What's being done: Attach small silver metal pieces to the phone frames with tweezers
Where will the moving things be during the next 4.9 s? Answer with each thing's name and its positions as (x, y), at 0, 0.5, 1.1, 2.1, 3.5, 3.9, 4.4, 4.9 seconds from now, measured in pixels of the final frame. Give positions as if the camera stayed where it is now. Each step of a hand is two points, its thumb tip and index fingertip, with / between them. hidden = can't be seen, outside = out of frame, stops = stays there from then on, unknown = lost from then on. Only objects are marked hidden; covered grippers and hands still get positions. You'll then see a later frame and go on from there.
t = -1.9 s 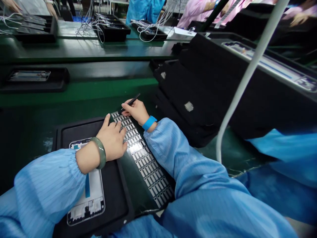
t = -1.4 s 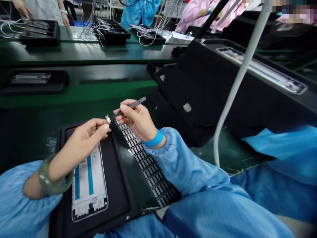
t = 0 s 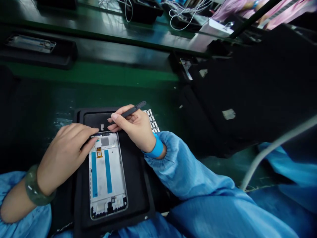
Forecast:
black tweezers: (127, 112) (129, 116) (129, 118) (121, 120) (116, 143) (115, 126) (121, 122) (127, 116)
small silver metal piece: (102, 127) (98, 129) (92, 134) (98, 134) (93, 125) (94, 126) (95, 129) (101, 128)
left hand: (96, 141)/(98, 132) (94, 139)/(94, 138) (92, 136)/(91, 136) (93, 139)/(93, 135) (94, 139)/(90, 129) (95, 139)/(92, 129) (95, 139)/(93, 132) (94, 142)/(95, 127)
right hand: (112, 115)/(116, 116) (110, 122)/(113, 119) (108, 126)/(110, 122) (104, 126)/(107, 124) (102, 142)/(99, 143) (101, 133)/(101, 127) (105, 128)/(106, 121) (113, 116)/(116, 116)

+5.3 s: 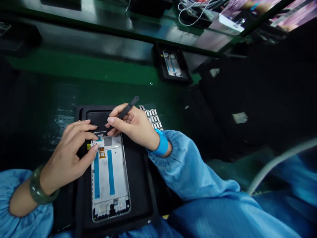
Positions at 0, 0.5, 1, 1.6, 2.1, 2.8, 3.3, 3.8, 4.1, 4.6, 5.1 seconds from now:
black tweezers: (124, 112) (121, 114) (121, 116) (120, 117) (128, 112) (122, 118) (121, 120) (116, 125) (120, 119) stops
left hand: (94, 145)/(97, 139) (94, 147)/(97, 142) (94, 147)/(97, 142) (95, 148)/(103, 140) (98, 151)/(103, 139) (97, 150)/(103, 135) (97, 150)/(103, 135) (101, 159)/(103, 137) stops
right hand: (106, 119)/(112, 117) (105, 120)/(110, 119) (104, 124)/(110, 120) (104, 125)/(109, 121) (110, 116)/(114, 111) (107, 125)/(107, 118) (107, 125)/(105, 120) (105, 128)/(102, 124) (105, 126)/(105, 122) stops

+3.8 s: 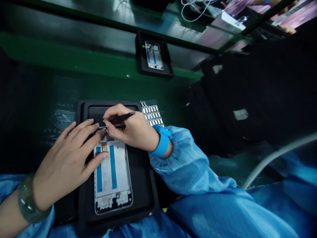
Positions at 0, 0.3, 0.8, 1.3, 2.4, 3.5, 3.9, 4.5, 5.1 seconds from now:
black tweezers: (120, 120) (123, 114) (123, 114) (122, 115) (121, 117) (125, 118) (124, 125) (145, 100) (144, 100)
phone frame with blue strips: (112, 171) (112, 171) (112, 171) (112, 171) (112, 171) (112, 171) (112, 171) (114, 176) (114, 178)
small silver metal piece: (103, 128) (103, 128) (103, 128) (102, 128) (102, 128) (103, 129) (104, 127) (106, 139) (107, 144)
left hand: (104, 154)/(105, 133) (104, 154)/(106, 133) (103, 153)/(105, 133) (103, 153)/(105, 133) (102, 153)/(104, 132) (103, 154)/(105, 132) (104, 155)/(106, 134) (95, 159)/(91, 158) (96, 161)/(90, 166)
right hand: (108, 123)/(105, 119) (108, 120)/(108, 117) (108, 120)/(109, 117) (107, 120)/(109, 117) (105, 121)/(108, 118) (110, 122)/(112, 119) (111, 123)/(112, 122) (129, 97)/(132, 99) (127, 98)/(131, 100)

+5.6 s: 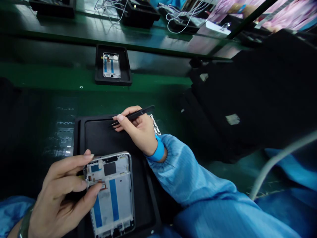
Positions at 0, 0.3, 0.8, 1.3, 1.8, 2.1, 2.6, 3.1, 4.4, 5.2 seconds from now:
black tweezers: (133, 115) (132, 115) (129, 125) (127, 141) (142, 107) (127, 139) (141, 102) (176, 75) (168, 123) (167, 126)
phone frame with blue strips: (110, 196) (111, 191) (109, 191) (108, 192) (109, 200) (113, 192) (116, 169) (143, 60) (164, 65) (164, 65)
black foam tray: (118, 183) (118, 183) (118, 183) (118, 183) (116, 186) (117, 181) (120, 165) (145, 65) (168, 72) (168, 72)
phone frame with blue strips: (112, 65) (112, 65) (112, 65) (112, 65) (112, 65) (112, 65) (112, 65) (91, 62) (110, 195) (110, 191)
black foam tray: (113, 65) (113, 65) (113, 65) (113, 65) (113, 65) (113, 65) (113, 65) (93, 63) (116, 195) (114, 183)
small silver metal piece: (100, 162) (101, 150) (101, 149) (101, 148) (101, 146) (103, 145) (110, 130) hidden hidden hidden
left hand: (91, 179)/(84, 187) (94, 170)/(92, 166) (98, 166)/(98, 158) (97, 166)/(95, 160) (95, 164)/(88, 145) (96, 159)/(88, 139) (80, 131)/(70, 110) (90, 84)/(89, 76) (145, 230)/(142, 205) (160, 165)/(156, 149)
right hand: (117, 115)/(122, 116) (116, 115)/(122, 115) (110, 132)/(115, 118) (111, 140)/(110, 135) (132, 118)/(128, 120) (121, 145)/(118, 134) (136, 107)/(136, 106) (172, 74)/(169, 79) (155, 125)/(158, 125) (156, 127)/(158, 127)

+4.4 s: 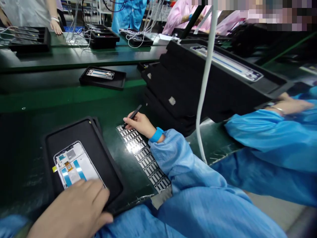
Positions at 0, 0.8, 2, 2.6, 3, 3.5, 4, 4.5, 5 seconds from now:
black tweezers: (133, 116) (132, 118) (137, 115) (138, 115) (136, 115) (131, 110) (106, 134) (86, 124) (74, 124)
small silver metal piece: hidden (121, 128) (124, 130) (123, 129) (122, 130) (111, 118) (77, 130) (74, 140) (65, 146)
left hand: (115, 200)/(114, 181) (130, 150)/(128, 139) (124, 133)/(120, 133) (121, 129)/(119, 132) (121, 129)/(121, 127) (115, 124)/(113, 120) (72, 132)/(77, 134) (70, 144)/(73, 145) (69, 166)/(64, 156)
right hand: (123, 119)/(127, 119) (123, 120)/(127, 121) (127, 115)/(129, 117) (130, 114)/(131, 115) (128, 115)/(129, 113) (124, 105)/(121, 103) (83, 136)/(84, 133) (68, 136)/(71, 130) (57, 133)/(68, 132)

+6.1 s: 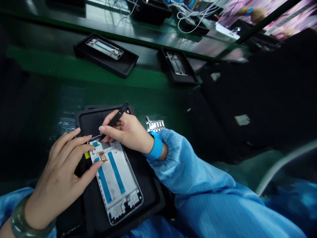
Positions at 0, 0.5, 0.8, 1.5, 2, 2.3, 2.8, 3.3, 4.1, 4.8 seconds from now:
left hand: (96, 161)/(96, 148) (94, 160)/(101, 144) (95, 161)/(101, 144) (95, 160)/(100, 142) stops
right hand: (97, 130)/(104, 126) (100, 127)/(106, 124) (101, 123)/(107, 118) (100, 131)/(100, 125) (98, 131)/(99, 126) (97, 132)/(98, 126) (97, 130)/(99, 126) (97, 130)/(100, 126) (98, 129)/(101, 124) (97, 130)/(98, 124)

